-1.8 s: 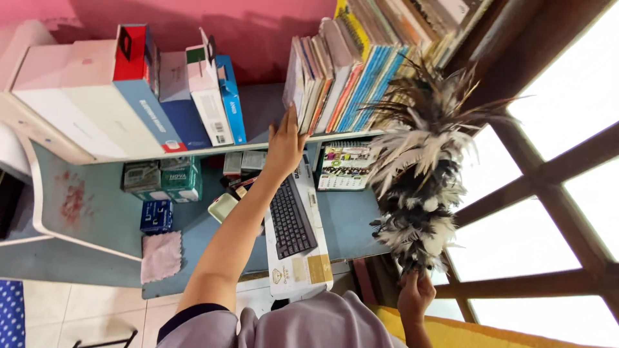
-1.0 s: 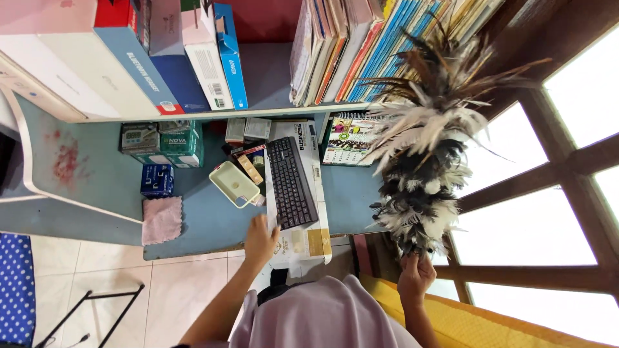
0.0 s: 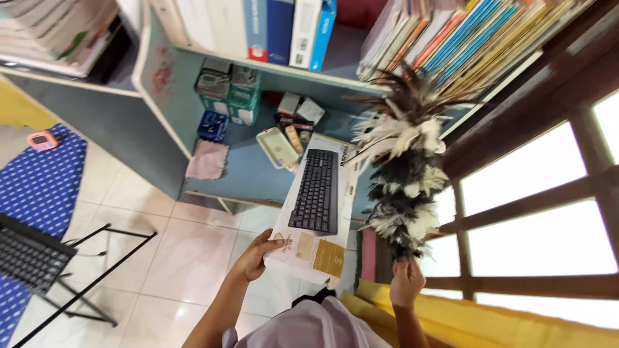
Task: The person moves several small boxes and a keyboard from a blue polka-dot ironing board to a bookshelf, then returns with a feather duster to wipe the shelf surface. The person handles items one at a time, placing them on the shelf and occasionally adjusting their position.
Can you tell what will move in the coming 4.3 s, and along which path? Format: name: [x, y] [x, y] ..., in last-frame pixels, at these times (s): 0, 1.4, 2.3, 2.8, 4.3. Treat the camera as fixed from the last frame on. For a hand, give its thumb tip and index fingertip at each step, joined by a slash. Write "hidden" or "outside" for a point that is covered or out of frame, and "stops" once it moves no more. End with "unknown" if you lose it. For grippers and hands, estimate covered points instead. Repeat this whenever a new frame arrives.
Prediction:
black and white feather duster: [406, 169] [421, 253] [452, 221] [445, 199] [358, 183]
white keyboard box: [317, 205] [246, 312] [278, 260] [280, 213] hidden
left hand: [281, 243]/[284, 231] outside/[178, 332] [260, 271]/[264, 271] [267, 217]/[264, 218] [243, 244]/[238, 241]
right hand: [403, 258]/[398, 258] [352, 287]/[356, 282] [392, 276]/[393, 274] [388, 248]/[387, 259] [364, 222]/[364, 221]

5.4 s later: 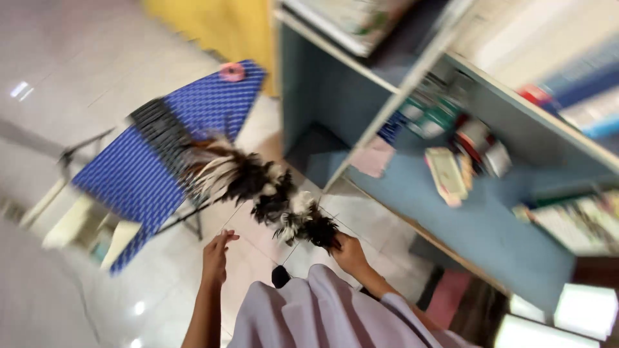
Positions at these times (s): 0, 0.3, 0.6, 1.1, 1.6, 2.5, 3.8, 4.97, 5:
black and white feather duster: [266, 191] [371, 167] [506, 227] [519, 258] [553, 254] [493, 228] [506, 180] [502, 174] [502, 174]
small bottle with blue cap: [522, 212] [522, 212] [522, 212] [522, 212] [553, 159] [419, 138] [395, 147] stops
left hand: [226, 234]/[236, 238] [302, 204]/[306, 199] [406, 208]/[411, 201] [487, 193]/[494, 185] [517, 179]/[533, 149] [414, 155]/[422, 146] [460, 118]/[456, 93] [439, 92]/[427, 89] [438, 92]/[426, 89]
right hand: [331, 246]/[334, 243] [397, 255]/[399, 248] [475, 300]/[482, 297] [508, 314]/[511, 315] [528, 308]/[527, 312] [498, 299]/[506, 297] [508, 236]/[507, 237] [464, 168]/[478, 161] [460, 160]/[475, 155]

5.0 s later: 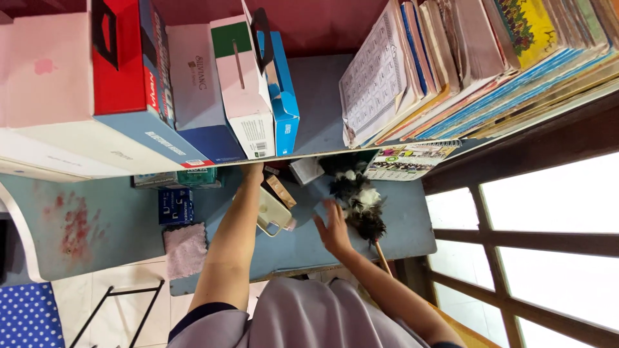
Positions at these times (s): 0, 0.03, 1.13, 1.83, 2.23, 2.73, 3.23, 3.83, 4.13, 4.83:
bunch of small cosmetic boxes: [287, 177] [287, 177] [282, 178] [282, 174] [232, 236] outside outside outside outside outside
left hand: [258, 143]/[248, 141] [257, 142]/[247, 141] [267, 148]/[259, 145] [266, 153]/[257, 146] [224, 206]/[215, 199] outside outside outside outside outside
right hand: [318, 216]/[326, 200] [311, 209]/[323, 192] [300, 162]/[303, 163] [302, 169]/[309, 159] [257, 211]/[266, 193] outside outside outside outside outside

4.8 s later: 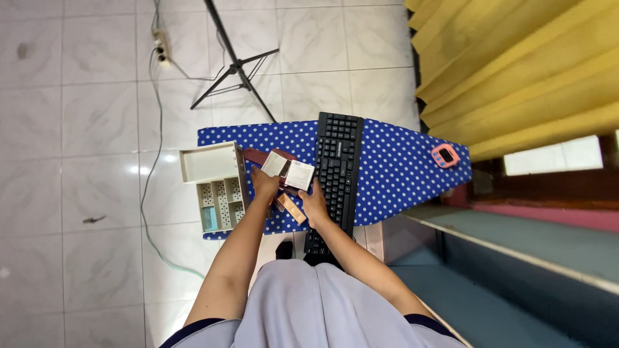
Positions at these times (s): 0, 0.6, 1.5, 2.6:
bunch of small cosmetic boxes: [286, 176] [306, 172] [306, 172] hidden
left hand: [278, 175]/[250, 164] [348, 216]/[354, 185] outside outside
right hand: [301, 190]/[314, 175] [361, 230]/[388, 217] outside outside

